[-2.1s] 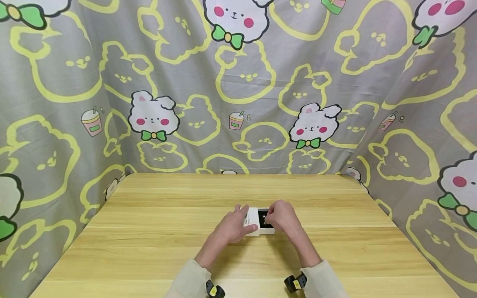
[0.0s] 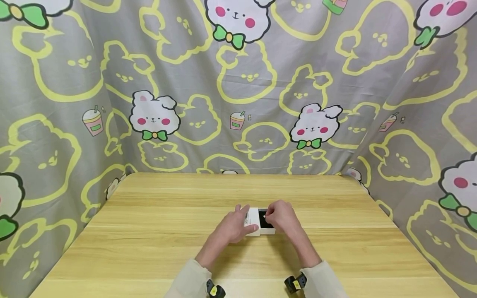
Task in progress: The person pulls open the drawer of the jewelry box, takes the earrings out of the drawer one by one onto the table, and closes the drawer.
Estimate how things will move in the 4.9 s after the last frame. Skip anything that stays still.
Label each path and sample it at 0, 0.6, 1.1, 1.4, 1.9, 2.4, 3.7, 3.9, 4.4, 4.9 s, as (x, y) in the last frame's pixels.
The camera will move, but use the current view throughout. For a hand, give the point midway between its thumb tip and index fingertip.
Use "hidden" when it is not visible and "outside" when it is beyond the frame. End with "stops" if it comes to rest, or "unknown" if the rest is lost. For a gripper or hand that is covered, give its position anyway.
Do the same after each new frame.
small silver earring: hidden (270, 217) (272, 216) (273, 214) (276, 213) (279, 212) (287, 211) (288, 211) stops
right hand: (269, 222) (273, 220) (275, 217) (277, 216) (279, 215) (282, 214) (291, 213) (292, 213) (296, 213) (296, 213)

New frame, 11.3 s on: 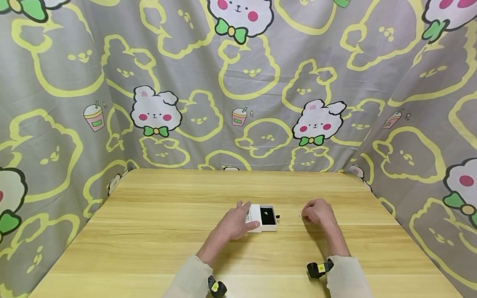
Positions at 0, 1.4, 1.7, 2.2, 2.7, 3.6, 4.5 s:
right hand: (306, 216) (300, 210) (298, 210) (294, 209) (290, 208) (280, 208) (272, 210)

